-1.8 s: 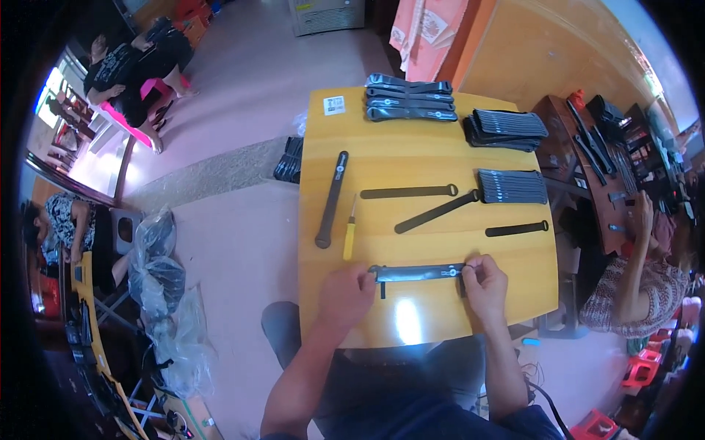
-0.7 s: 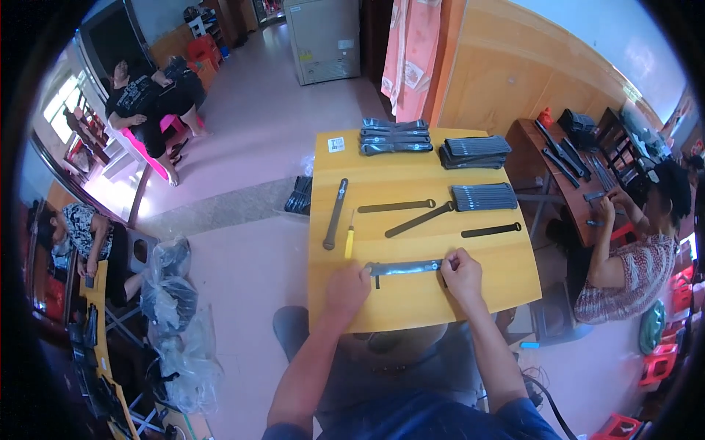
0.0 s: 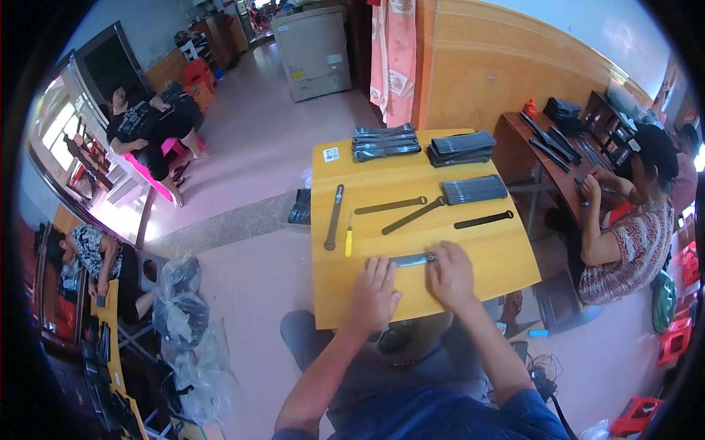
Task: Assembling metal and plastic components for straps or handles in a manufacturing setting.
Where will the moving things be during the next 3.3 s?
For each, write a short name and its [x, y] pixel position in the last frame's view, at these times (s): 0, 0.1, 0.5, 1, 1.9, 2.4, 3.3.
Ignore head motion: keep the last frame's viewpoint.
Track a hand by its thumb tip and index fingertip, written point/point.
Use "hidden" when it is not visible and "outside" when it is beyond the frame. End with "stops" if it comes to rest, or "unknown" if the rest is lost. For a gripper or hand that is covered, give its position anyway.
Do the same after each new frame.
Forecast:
left hand: [396, 293]/[390, 264] [403, 295]/[399, 265] [415, 299]/[403, 265] [390, 303]/[370, 267] [384, 299]/[366, 269] [381, 297]/[366, 267] [483, 253]/[474, 224]
right hand: [435, 265]/[442, 245] [420, 280]/[422, 258] [410, 295]/[416, 266] unknown

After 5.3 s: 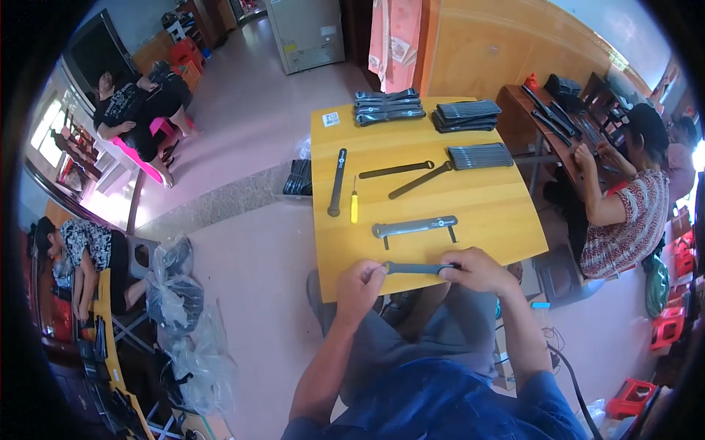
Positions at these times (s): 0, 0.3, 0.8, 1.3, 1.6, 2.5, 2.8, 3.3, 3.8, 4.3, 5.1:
black strap with white logo: [419, 268] [416, 244] [417, 229] [415, 225] [417, 229] stops
left hand: [383, 270]/[381, 272] [373, 253]/[373, 258] [372, 240]/[371, 244] [367, 233]/[367, 238] [372, 238]/[368, 243] [377, 241]/[371, 247] stops
right hand: [439, 276]/[445, 276] [456, 237]/[456, 242] [458, 221]/[458, 220] [459, 216]/[457, 215] [459, 220]/[457, 221] [459, 223]/[457, 224] stops

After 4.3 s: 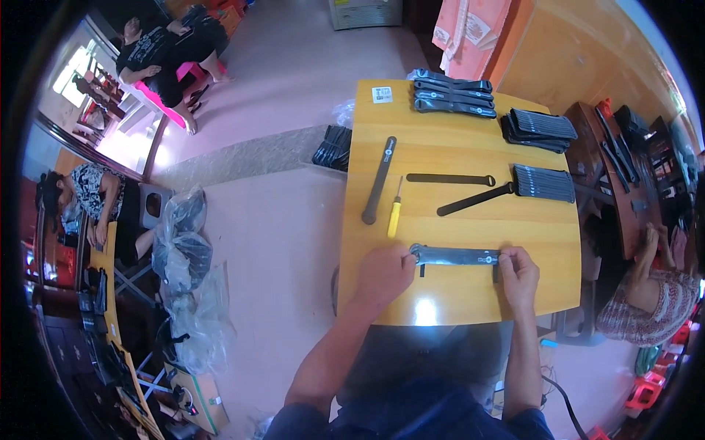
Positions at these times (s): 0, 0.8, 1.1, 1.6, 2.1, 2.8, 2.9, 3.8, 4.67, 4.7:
black strap with white logo: [458, 257] [454, 257] [453, 258] [452, 257] [453, 255] [450, 250] stops
left hand: [412, 257]/[403, 262] [409, 257]/[402, 261] [407, 257]/[402, 260] [406, 256]/[400, 260] [407, 255]/[398, 256] [475, 298]/[469, 248] [465, 296]/[457, 246] [424, 286]/[411, 241] [433, 291]/[416, 245] [433, 291]/[417, 246]
right hand: [503, 255]/[503, 256] [500, 256]/[500, 256] [499, 256]/[500, 257] [497, 256]/[500, 257] [496, 254]/[504, 247] [454, 286]/[463, 251] [454, 285]/[464, 250] [449, 289]/[476, 251] [465, 231]/[482, 200] [467, 227]/[481, 197]

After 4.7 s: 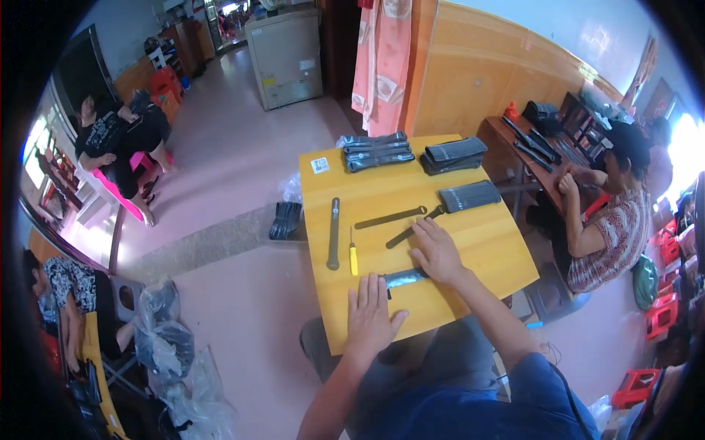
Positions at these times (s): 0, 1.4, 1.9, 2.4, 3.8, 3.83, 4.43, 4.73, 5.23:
black strap with white logo: [410, 230] [464, 274] [463, 296] [460, 351] [446, 312] [446, 312] [424, 300] [418, 290] [415, 286]
flat bundle of overlapping black straps: [469, 197] [495, 220] [476, 212] [474, 206] stops
left hand: [405, 311]/[379, 279] [459, 318]/[465, 296] [443, 329]/[451, 319] [439, 356]/[445, 348] [415, 338]/[416, 337] [413, 336]/[414, 336] [383, 310]/[380, 310] [375, 301]/[374, 297] [377, 297]/[372, 291]
right hand: [415, 252]/[419, 225] [488, 239]/[490, 219] [458, 228]/[465, 210] [456, 237]/[462, 218] [472, 296]/[469, 290] [475, 295]/[472, 290] [465, 287]/[465, 283] [461, 274]/[459, 272] [457, 270]/[455, 268]

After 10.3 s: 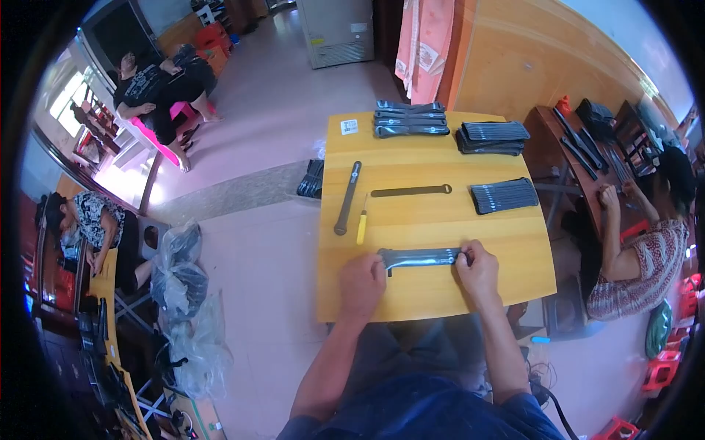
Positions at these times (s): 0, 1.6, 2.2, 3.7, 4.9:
left hand: [379, 263]/[377, 261] [385, 275]/[384, 265] [385, 277]/[383, 263] [390, 275]/[389, 261] [381, 272]/[386, 261]
right hand: [462, 255]/[465, 252] [422, 269]/[422, 257] [415, 266]/[418, 259] [424, 266]/[428, 257] [453, 263]/[458, 257]

